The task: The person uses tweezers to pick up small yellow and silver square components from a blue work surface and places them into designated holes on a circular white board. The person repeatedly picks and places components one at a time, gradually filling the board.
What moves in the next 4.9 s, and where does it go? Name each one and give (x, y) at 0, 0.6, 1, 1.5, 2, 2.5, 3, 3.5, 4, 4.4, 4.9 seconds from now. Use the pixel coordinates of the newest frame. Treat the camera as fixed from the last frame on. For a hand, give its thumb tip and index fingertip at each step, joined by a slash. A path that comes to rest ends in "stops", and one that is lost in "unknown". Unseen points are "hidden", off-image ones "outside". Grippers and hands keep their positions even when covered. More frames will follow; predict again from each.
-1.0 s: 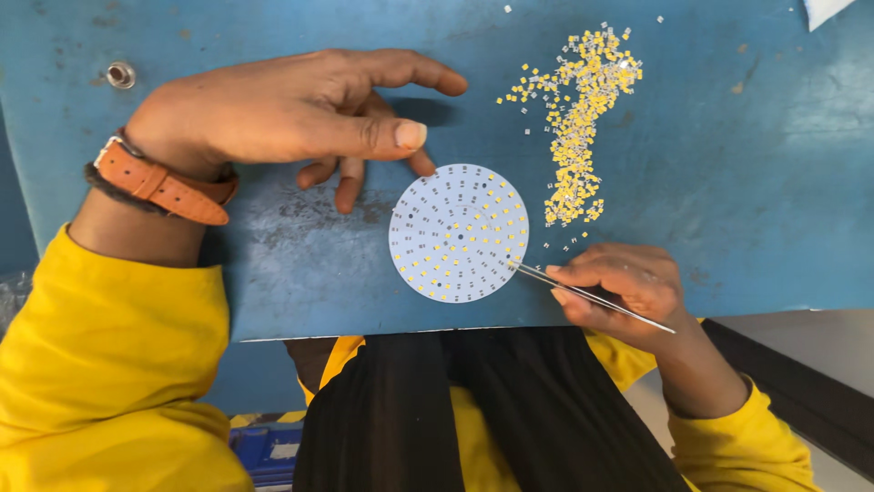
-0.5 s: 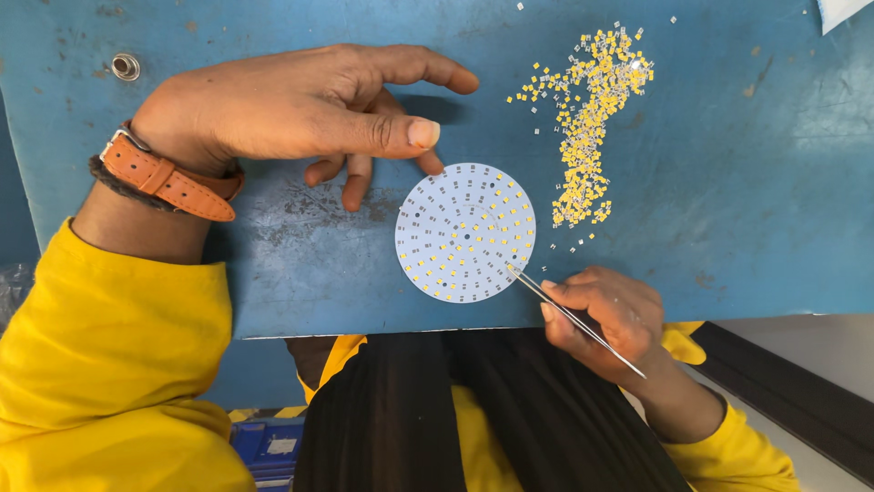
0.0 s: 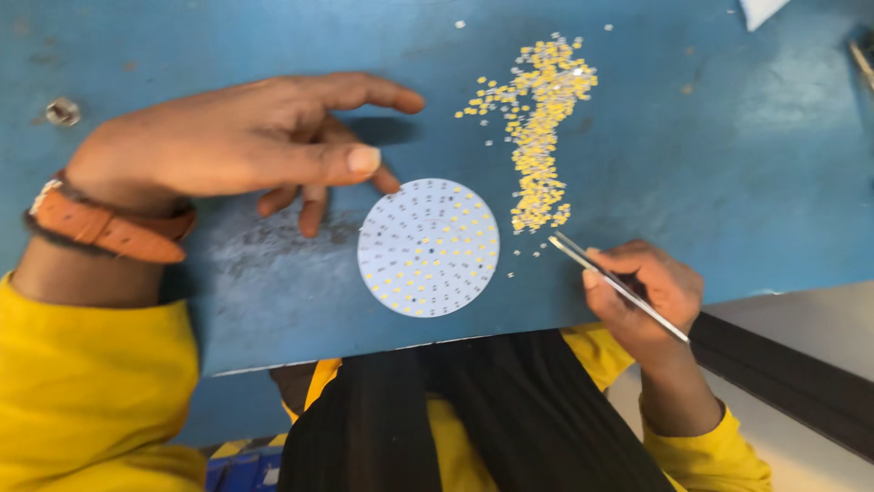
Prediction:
metal tweezers: (620, 287) (614, 298) (610, 296) (548, 303) (631, 251) (586, 296) (572, 294) (581, 290) (562, 320) (558, 319) (591, 307)
small yellow LED chip: (552, 239) (552, 239) (544, 246) (470, 261) hidden hidden hidden hidden hidden hidden hidden
small yellow LED chip: hidden hidden hidden hidden hidden hidden hidden (521, 231) (490, 276) (490, 275) hidden
right hand: (581, 272)/(597, 260) (578, 282)/(594, 267) (576, 282)/(591, 265) (511, 287)/(518, 272) (603, 228)/(621, 218) (552, 277)/(567, 264) (541, 278)/(559, 262) (548, 272)/(564, 255) (532, 302)/(540, 287) (522, 307)/(535, 289) (556, 298)/(567, 276)

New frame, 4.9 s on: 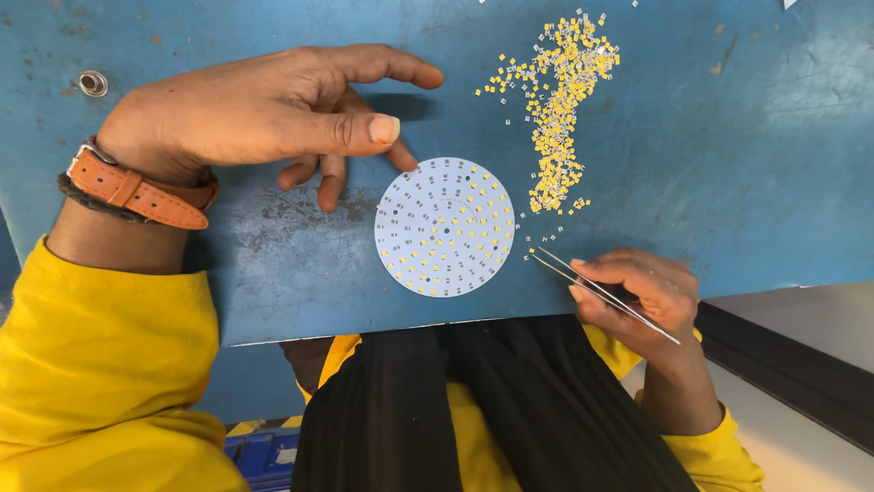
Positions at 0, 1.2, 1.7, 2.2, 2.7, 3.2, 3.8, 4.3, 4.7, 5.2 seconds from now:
metal tweezers: (606, 297) (596, 300) (554, 287) (606, 291) (613, 279) (611, 281) (626, 286) (566, 311) (621, 278) (614, 269)
small yellow LED chip: (531, 250) (525, 251) (479, 241) hidden hidden hidden hidden hidden hidden hidden
small yellow LED chip: hidden hidden hidden hidden (554, 220) (554, 221) (545, 253) (502, 259) hidden hidden
left hand: (390, 138)/(430, 79) (391, 136)/(435, 79) (411, 131)/(443, 71) (393, 140)/(433, 84) (371, 146)/(411, 91) (372, 142)/(417, 86) (406, 122)/(443, 66) (411, 118)/(437, 63) (398, 125)/(437, 68) (392, 136)/(428, 79)
right hand: (571, 286)/(583, 265) (558, 286)/(568, 269) (520, 278)/(528, 258) (570, 272)/(580, 255) (583, 259)/(600, 247) (581, 262)/(595, 252) (597, 278)/(595, 272) (532, 291)/(545, 281) (587, 258)/(599, 247) (582, 251)/(596, 236)

